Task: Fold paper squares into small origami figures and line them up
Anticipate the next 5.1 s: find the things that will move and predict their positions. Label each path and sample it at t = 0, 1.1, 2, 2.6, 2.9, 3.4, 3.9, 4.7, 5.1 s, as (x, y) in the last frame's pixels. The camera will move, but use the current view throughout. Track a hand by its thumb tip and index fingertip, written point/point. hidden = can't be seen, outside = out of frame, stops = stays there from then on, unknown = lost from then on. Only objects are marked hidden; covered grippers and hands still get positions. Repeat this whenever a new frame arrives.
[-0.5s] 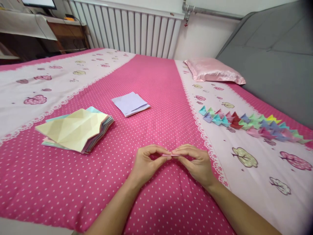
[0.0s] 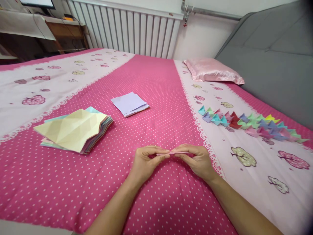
pink folded origami paper: (172, 153) (166, 152) (167, 157) (172, 154) (172, 155) (171, 156) (173, 159) (174, 159) (177, 158)
left hand: (169, 156)/(170, 152) (169, 155)/(171, 151) (170, 158)/(173, 159) (167, 151)/(171, 151) (167, 151)/(171, 150) (166, 151)/(171, 150) (167, 154)/(174, 154) (168, 151)/(168, 151) (172, 153)/(173, 150)
right hand: (177, 154)/(173, 152) (180, 148)/(178, 149) (175, 157)/(172, 155) (178, 157)/(173, 150) (176, 156)/(173, 151) (176, 155)/(172, 151) (178, 153)/(174, 150) (173, 159)/(169, 147) (173, 155)/(172, 148)

